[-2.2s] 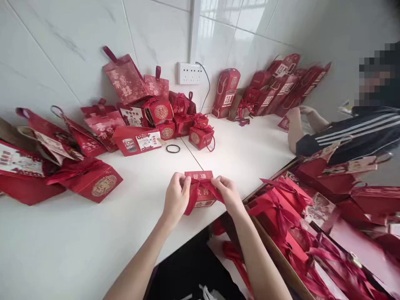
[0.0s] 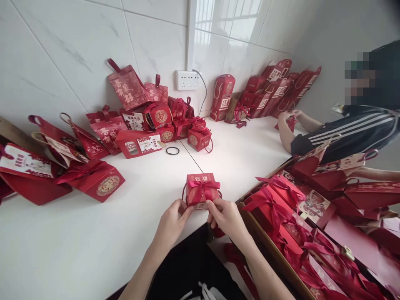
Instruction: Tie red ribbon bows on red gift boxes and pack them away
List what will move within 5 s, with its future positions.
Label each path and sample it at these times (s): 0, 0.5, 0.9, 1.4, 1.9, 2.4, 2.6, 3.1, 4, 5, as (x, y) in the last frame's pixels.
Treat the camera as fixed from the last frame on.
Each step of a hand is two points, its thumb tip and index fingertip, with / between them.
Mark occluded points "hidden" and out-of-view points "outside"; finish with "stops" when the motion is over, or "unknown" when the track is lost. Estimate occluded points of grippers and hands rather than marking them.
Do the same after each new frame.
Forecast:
red gift box with cord handle: (201, 190) (200, 207) (197, 215) (193, 204) (193, 203) (192, 202) (192, 201) (192, 201) (191, 202) (184, 208)
red satin ribbon: (202, 187) (199, 194) (198, 193) (191, 202) (189, 197) (190, 196) (191, 194) (191, 196) (191, 198) (186, 194)
left hand: (193, 207)/(186, 215) (122, 166)/(123, 170) (113, 130)/(133, 157) (180, 192)/(187, 191) (188, 193)/(190, 197) (187, 191)/(190, 196) (190, 191)/(190, 194) (188, 192)/(190, 197) (188, 190)/(189, 194) (174, 184)/(172, 185)
right hand: (205, 202)/(207, 217) (256, 161)/(251, 172) (230, 144)/(220, 167) (203, 192)/(195, 196) (198, 193)/(197, 195) (200, 192)/(198, 194) (200, 192)/(199, 193) (201, 195)/(196, 195) (199, 190)/(198, 193) (195, 200)/(205, 200)

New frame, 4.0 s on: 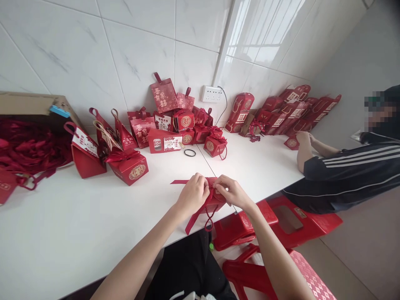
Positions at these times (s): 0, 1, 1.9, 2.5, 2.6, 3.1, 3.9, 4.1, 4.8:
red gift box with cord handle: (209, 195) (204, 198) (205, 198) (212, 203) (212, 203) (216, 204) (217, 202) stops
red satin ribbon: (209, 191) (207, 186) (205, 184) (218, 135) (221, 132) (231, 135) (226, 153) stops
left hand: (206, 185)/(207, 189) (195, 177)/(193, 178) (159, 155)/(157, 158) (216, 141)/(212, 142) (220, 138)/(216, 141) (232, 150)/(232, 157) (230, 139)/(227, 148) (234, 141)/(232, 149) (220, 145)/(223, 147)
right hand: (216, 186)/(214, 189) (213, 193)/(222, 195) (257, 170)/(248, 170) (226, 146)/(225, 153) (228, 144)/(225, 151) (228, 144)/(230, 156) (226, 164)/(222, 164) (221, 164)/(227, 160) (238, 151)/(231, 150)

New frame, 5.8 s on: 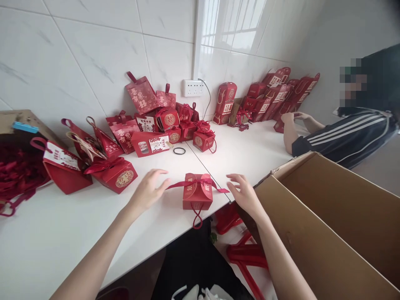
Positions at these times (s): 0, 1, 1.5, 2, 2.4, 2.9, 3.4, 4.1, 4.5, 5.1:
left hand: (168, 180)/(167, 175) (187, 185)/(179, 192) (182, 186)/(173, 193) (184, 186)/(181, 192) (190, 183)/(181, 189) (190, 183)/(186, 186) (185, 187)/(188, 189) (201, 174)/(202, 178) (196, 177)/(195, 179) (197, 179)/(200, 186)
right hand: (228, 184)/(225, 179) (217, 178)/(216, 187) (218, 188)/(221, 192) (216, 187)/(217, 195) (213, 179)/(217, 184) (205, 178)/(203, 184) (199, 179)/(194, 182) (199, 181)/(198, 184) (198, 178)/(206, 179) (201, 180)/(203, 181)

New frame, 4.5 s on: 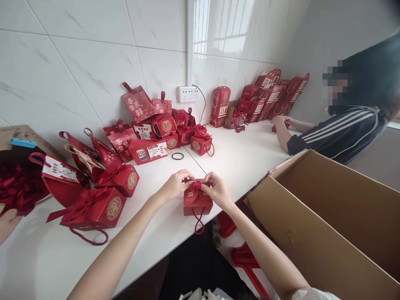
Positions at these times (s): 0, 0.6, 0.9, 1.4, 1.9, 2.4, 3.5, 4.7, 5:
left hand: (195, 181)/(195, 184) (196, 183)/(200, 190) (195, 182)/(198, 193) (194, 182)/(199, 190) (186, 188)/(187, 194) (193, 189)/(188, 199) (192, 191)/(183, 200) (193, 195)/(186, 199) (189, 197)/(188, 197)
right hand: (197, 183)/(205, 183) (201, 184)/(203, 185) (205, 183)/(203, 186) (205, 188)/(201, 190) (219, 188)/(212, 193) (204, 193)/(212, 201) (207, 194)/(210, 198) (199, 182)/(198, 181) (192, 187)/(196, 187)

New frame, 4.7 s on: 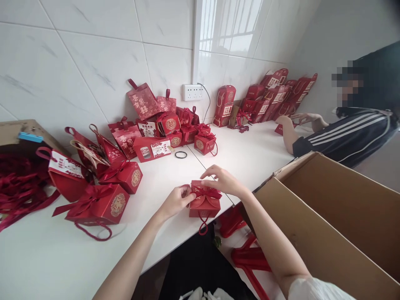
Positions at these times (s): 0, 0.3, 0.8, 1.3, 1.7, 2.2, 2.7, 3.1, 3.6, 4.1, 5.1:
red satin ribbon: (202, 192) (200, 192) (207, 192) (211, 196) (211, 191) (209, 189) (205, 193) (205, 195) (205, 194) (203, 192) (207, 193)
left hand: (197, 195)/(190, 198) (193, 197)/(192, 196) (203, 193)/(207, 195) (206, 192)/(207, 194) (205, 193)/(210, 191) (206, 192)/(211, 188) (189, 190)/(186, 200) (195, 193)/(188, 203) (194, 192)/(190, 203) (194, 192)/(189, 200) (193, 197)/(207, 193)
right hand: (204, 181)/(202, 180) (196, 187)/(200, 186) (196, 179)/(198, 170) (219, 191)/(221, 199) (209, 175)/(211, 174) (214, 190)/(225, 203) (215, 190)/(223, 202) (216, 190)/(224, 202) (217, 191)/(226, 200) (208, 184)/(212, 187) (197, 176)/(200, 180)

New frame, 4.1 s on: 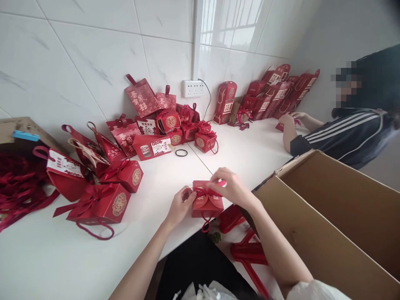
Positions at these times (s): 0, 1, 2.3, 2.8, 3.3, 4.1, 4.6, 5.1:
left hand: (196, 191)/(191, 198) (195, 196)/(209, 192) (208, 195)/(211, 194) (208, 195)/(211, 195) (209, 193)/(211, 191) (191, 187)/(185, 199) (198, 192)/(190, 202) (196, 191)/(190, 201)
right hand: (210, 184)/(214, 186) (199, 175)/(202, 179) (195, 177)/(202, 180) (210, 167)/(213, 173) (212, 172)/(214, 171) (216, 189)/(226, 201) (221, 187)/(229, 198) (224, 188)/(230, 199)

